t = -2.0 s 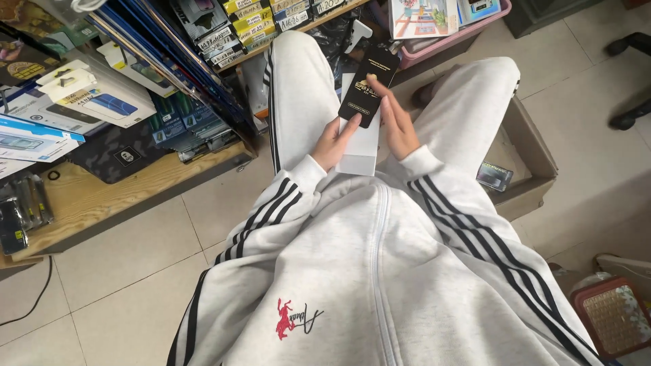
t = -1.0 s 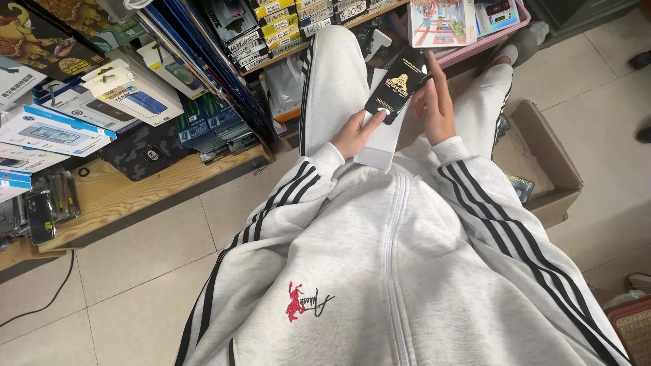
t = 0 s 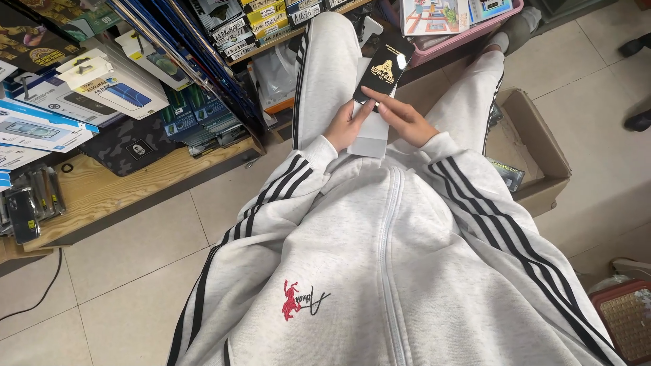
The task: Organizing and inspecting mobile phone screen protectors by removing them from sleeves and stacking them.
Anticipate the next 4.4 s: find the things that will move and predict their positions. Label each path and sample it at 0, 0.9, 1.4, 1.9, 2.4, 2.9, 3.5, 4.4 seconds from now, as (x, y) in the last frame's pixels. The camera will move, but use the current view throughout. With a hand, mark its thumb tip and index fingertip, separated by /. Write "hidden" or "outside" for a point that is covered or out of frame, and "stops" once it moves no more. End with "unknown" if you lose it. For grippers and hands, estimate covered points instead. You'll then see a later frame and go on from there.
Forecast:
black screen protector with gold logo: (384, 71) (389, 76) (396, 84) (389, 78) (395, 86) (398, 87) (390, 82) (385, 79)
left hand: (369, 103)/(371, 114) (377, 105)/(362, 120) (380, 110)/(380, 119) (372, 107)/(371, 118) (379, 111)/(375, 123) (381, 112)/(383, 120) (374, 108)/(373, 119) (374, 105)/(380, 107)
right hand: (380, 102)/(363, 88) (385, 107)/(369, 91) (408, 84)/(403, 58) (383, 114)/(373, 94) (407, 83)/(411, 49) (405, 87)/(394, 71) (382, 114)/(373, 85) (396, 93)/(388, 70)

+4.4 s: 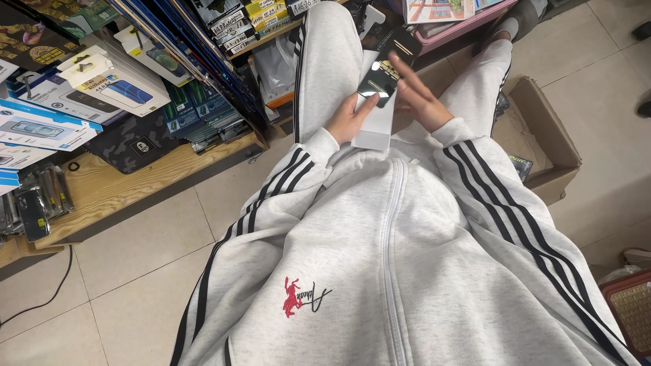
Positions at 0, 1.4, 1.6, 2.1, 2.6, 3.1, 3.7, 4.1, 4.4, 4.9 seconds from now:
black screen protector with gold logo: (388, 68) (395, 71) (392, 71) (394, 70) (397, 75) stops
left hand: (377, 96)/(382, 98) (381, 98)/(376, 111) (379, 98)/(385, 98) (377, 99)/(366, 111) (382, 101)/(378, 113) (381, 99)/(379, 110) (381, 102)/(386, 102) (378, 100)/(378, 110) (386, 100)/(387, 108) (383, 103)/(390, 102)
right hand: (399, 83)/(390, 59) (417, 66)/(423, 33) (404, 76)/(407, 42) (386, 100)/(370, 85) (410, 71)/(417, 36) (394, 88)/(378, 75) (397, 84)/(397, 50) (387, 102)/(375, 86) (401, 81)/(393, 62) (398, 82)/(409, 43)

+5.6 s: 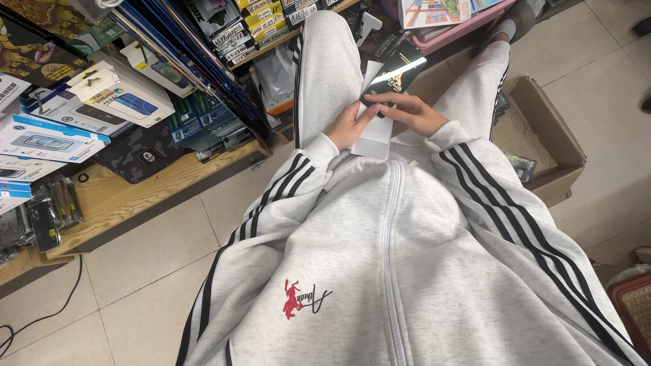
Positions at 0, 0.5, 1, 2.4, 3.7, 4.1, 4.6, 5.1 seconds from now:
black screen protector with gold logo: (393, 79) (393, 77) (395, 77) (372, 63) (384, 73) (390, 73) (393, 75) (392, 78)
translucent white sleeves: (375, 121) (377, 121) (377, 120) (368, 107) (370, 116) (373, 115) stops
left hand: (373, 106)/(375, 114) (380, 103)/(383, 112) (377, 105)/(383, 106) (364, 93)/(370, 95) (370, 100)/(377, 99) (375, 102)/(378, 104) (379, 102)/(381, 112) (377, 103)/(380, 112)
right hand: (381, 106)/(366, 97) (398, 83)/(383, 86) (421, 65)/(418, 40) (383, 105)/(372, 86) (385, 91)/(387, 57) (395, 86)/(402, 49) (399, 78)/(404, 47) (391, 87)/(379, 71)

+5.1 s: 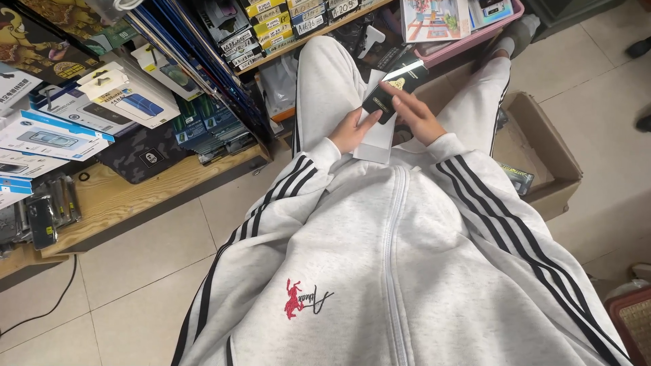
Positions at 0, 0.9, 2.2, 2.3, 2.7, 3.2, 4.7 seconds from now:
black screen protector with gold logo: (396, 87) (398, 87) (389, 82) (384, 74) (395, 83) (386, 75) (399, 86)
left hand: (380, 111)/(383, 119) (381, 112)/(383, 117) (379, 104)/(381, 116) (375, 102)/(378, 112) (381, 107)/(383, 116) (378, 102)/(378, 113) (393, 116)/(390, 112)
right hand: (394, 95)/(383, 80) (401, 93)/(387, 83) (389, 101)/(396, 64) (380, 110)/(382, 73) (401, 91)/(415, 57) (393, 100)/(397, 68) (405, 89)/(402, 97)

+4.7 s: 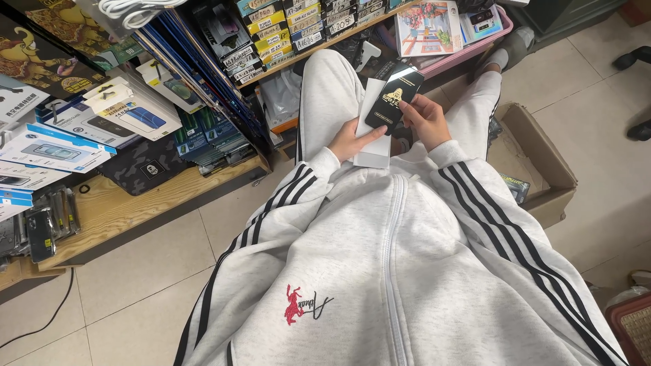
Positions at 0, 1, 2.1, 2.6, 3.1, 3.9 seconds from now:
black screen protector with gold logo: (394, 99) (432, 73) (401, 91) (399, 100) (393, 107) (391, 107)
translucent white sleeves: (374, 129) (377, 137) (376, 140) (377, 142) (375, 143) (380, 127)
left hand: (388, 127)/(385, 124) (379, 116)/(381, 116) (382, 118)/(382, 123) (380, 121)/(384, 124) stops
right hand: (399, 102)/(397, 109) (429, 86)/(434, 79) (405, 101)/(405, 98) (410, 96)/(422, 70) (405, 99)/(408, 78) (401, 105)/(407, 80)

